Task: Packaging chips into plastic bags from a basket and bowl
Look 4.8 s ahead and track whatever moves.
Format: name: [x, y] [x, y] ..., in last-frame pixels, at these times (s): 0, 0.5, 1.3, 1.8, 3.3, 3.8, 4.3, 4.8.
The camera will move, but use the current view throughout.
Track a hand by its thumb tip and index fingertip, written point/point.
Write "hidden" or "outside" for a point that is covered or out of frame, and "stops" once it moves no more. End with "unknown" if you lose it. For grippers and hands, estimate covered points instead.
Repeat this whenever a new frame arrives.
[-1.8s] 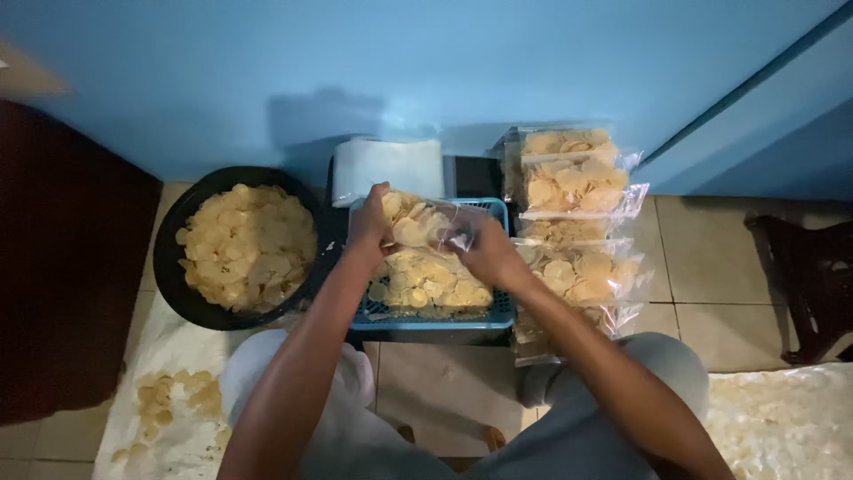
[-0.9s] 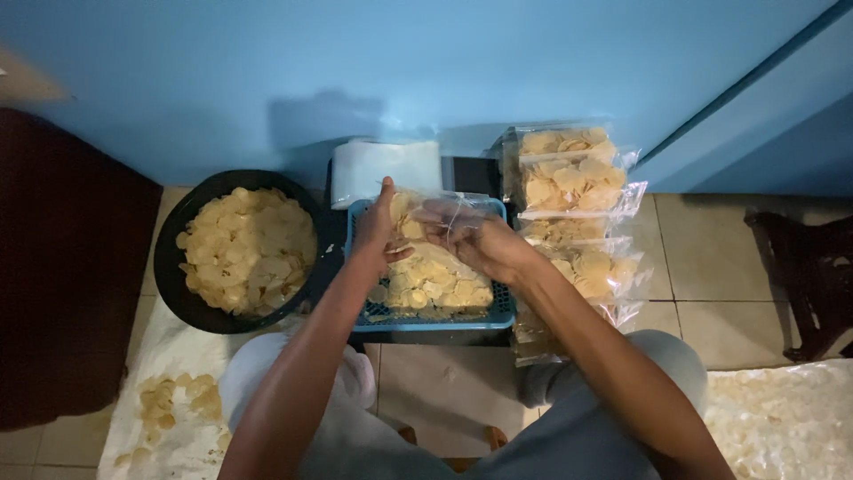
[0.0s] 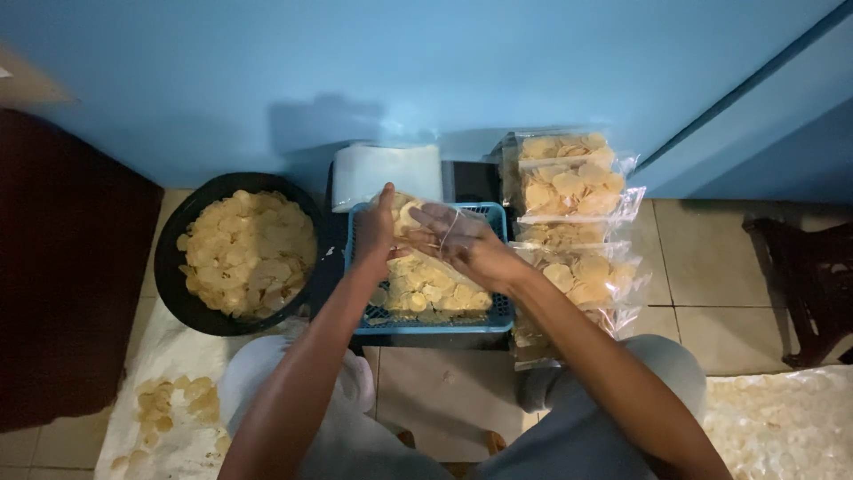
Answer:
clear plastic bag of chips: [426, 224] [427, 215] [440, 215] [439, 213] [431, 227] [432, 230] [438, 237] [443, 242]
handful of chips: hidden hidden hidden hidden [462, 273] [462, 276] [490, 209] [459, 197]
left hand: [389, 178]/[371, 205] [407, 181]/[394, 206] [398, 189]/[397, 209] [445, 206]/[381, 187] [452, 258]/[420, 177] [445, 270]/[417, 185] [449, 276]/[426, 191] [458, 279]/[433, 193]
right hand: [444, 255]/[421, 210] [469, 233]/[442, 212] [454, 223]/[434, 202] [472, 207]/[472, 214] [461, 307]/[459, 291] [466, 303]/[470, 299] [496, 224]/[496, 207] [453, 230]/[470, 209]

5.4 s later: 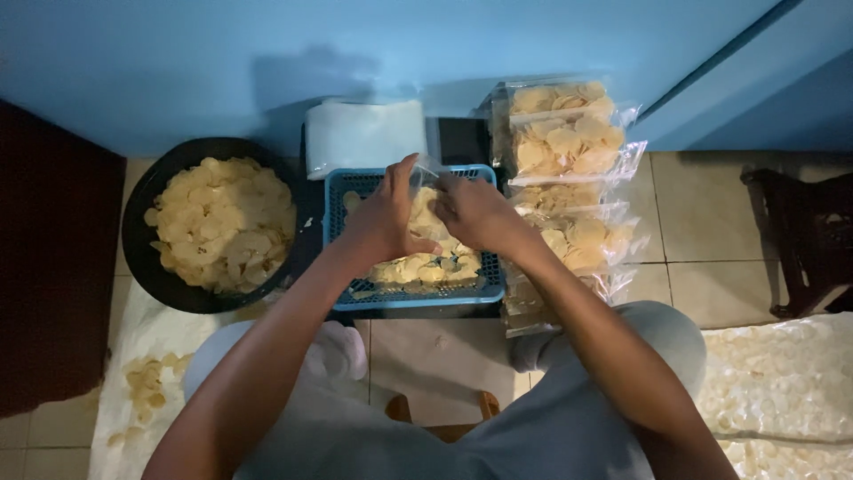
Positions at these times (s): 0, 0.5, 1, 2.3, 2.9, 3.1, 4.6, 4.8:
clear plastic bag of chips: [426, 211] [423, 211] [420, 211] [429, 189] [445, 231] [439, 216] [414, 211] [415, 208]
left hand: [441, 250]/[417, 155] [419, 249]/[405, 165] [417, 243]/[394, 186] [427, 222]/[403, 138] [436, 282]/[440, 186] [417, 262]/[423, 188] [393, 232]/[390, 163] [382, 226]/[392, 162]
right hand: [436, 201]/[432, 184] [437, 206]/[433, 202] [430, 203]/[419, 194] [478, 178]/[449, 172] [469, 231]/[439, 222] [485, 223]/[451, 193] [425, 237]/[420, 233] [432, 250]/[437, 252]

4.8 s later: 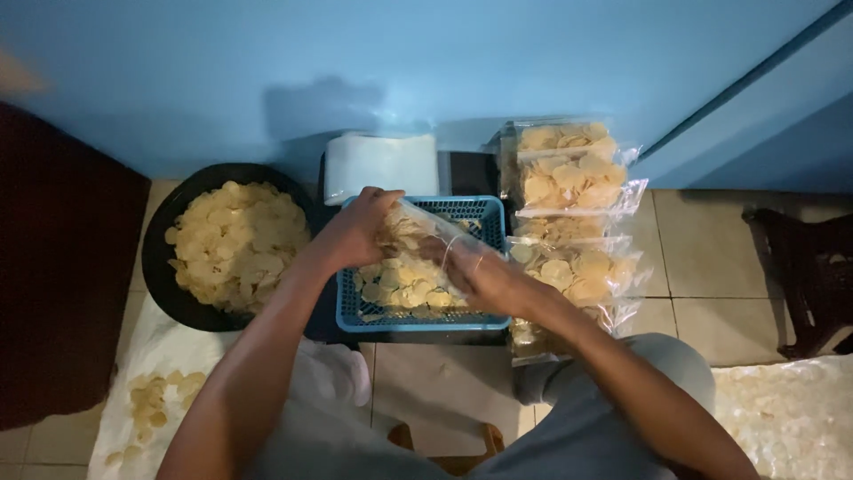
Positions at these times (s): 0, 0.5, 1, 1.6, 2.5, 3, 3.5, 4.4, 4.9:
clear plastic bag of chips: [426, 235] [438, 239] [438, 217] [445, 240] [388, 194] [392, 196] [400, 199] [420, 203] [418, 206]
left hand: [393, 251]/[405, 190] [407, 247]/[427, 201] [409, 232]/[413, 182] [458, 286]/[461, 181] [411, 225]/[382, 144] [405, 228]/[391, 153] [415, 231]/[397, 155] [434, 239]/[413, 155] [429, 243]/[413, 163]
right hand: [442, 274]/[447, 276] [472, 294]/[455, 283] [478, 238]/[482, 235] [455, 263]/[446, 229] [414, 305]/[405, 236] [453, 247]/[463, 252] [440, 259]/[431, 231] [437, 257]/[440, 251] [462, 235]/[464, 239]

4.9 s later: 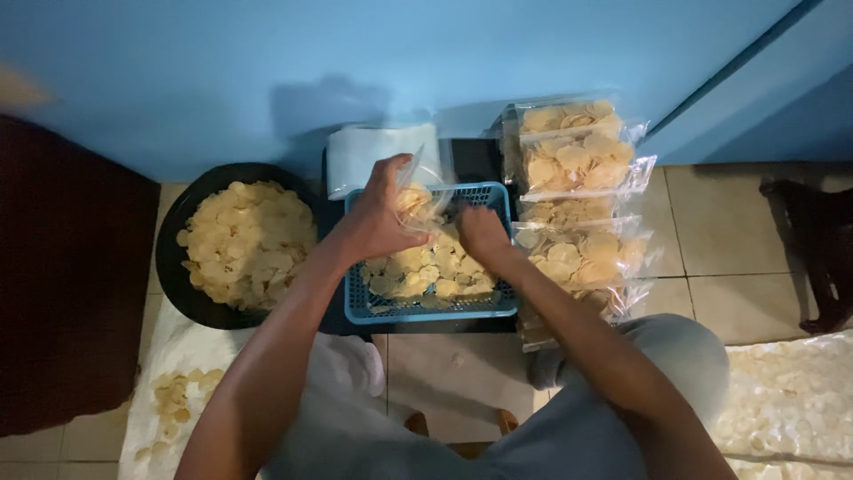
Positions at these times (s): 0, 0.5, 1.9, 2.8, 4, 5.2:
clear plastic bag of chips: [417, 197] [415, 200] [426, 213] [409, 205] [422, 216] [437, 222]
handful of chips: hidden hidden hidden hidden [457, 251] [461, 184]
left hand: [430, 234]/[410, 154] [427, 233]/[408, 156] [432, 251]/[423, 168] [422, 230]/[397, 156] [431, 248]/[418, 166] [443, 252]/[434, 175]
right hand: [466, 224]/[468, 228] [466, 226]/[474, 230] [449, 197]/[448, 188] [484, 180]/[465, 181] [460, 273]/[466, 280] [454, 197]/[476, 181]

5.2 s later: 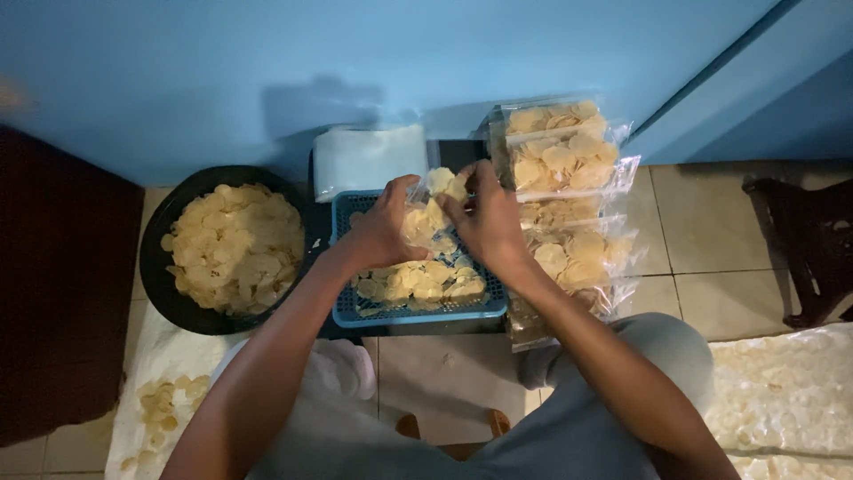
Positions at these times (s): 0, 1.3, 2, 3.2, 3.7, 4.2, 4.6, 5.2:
handful of chips: [446, 187] [432, 209] hidden hidden hidden hidden hidden hidden
left hand: [430, 254]/[420, 178] [434, 238]/[411, 193] [426, 247]/[421, 196] [420, 250]/[420, 192] [417, 244]/[417, 190] [417, 252]/[418, 197] [413, 248]/[421, 201] [428, 258]/[419, 184]
right hand: [439, 200]/[462, 183] [438, 212]/[436, 203] [426, 217]/[446, 230] [431, 222]/[411, 230] [415, 237]/[394, 215] [428, 232]/[419, 227] [415, 257]/[405, 218] [420, 225]/[420, 239]

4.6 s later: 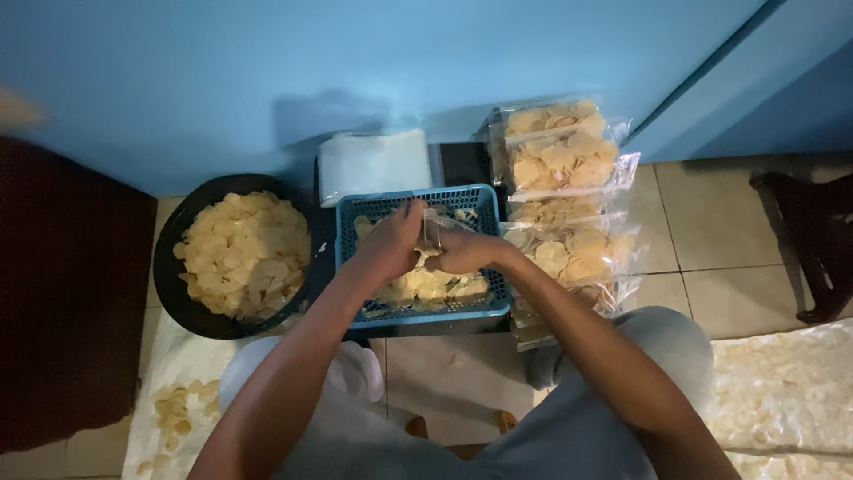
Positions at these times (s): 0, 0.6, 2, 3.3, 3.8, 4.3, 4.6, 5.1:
clear plastic bag of chips: [431, 236] [432, 230] [430, 225] [445, 233] [445, 232] [446, 237] stops
handful of chips: hidden hidden [454, 274] [456, 193] [448, 215] hidden hidden hidden
left hand: [417, 250]/[423, 204] [432, 260]/[421, 187] [428, 242]/[414, 178] [444, 259]/[427, 205] [454, 265]/[427, 201] [454, 268]/[435, 206] stops
right hand: [418, 259]/[408, 221] [421, 227]/[423, 241] [465, 282]/[471, 290] [447, 207]/[465, 190] [450, 228]/[459, 215] [453, 246]/[449, 244] [453, 241]/[460, 248] [456, 249]/[454, 254]

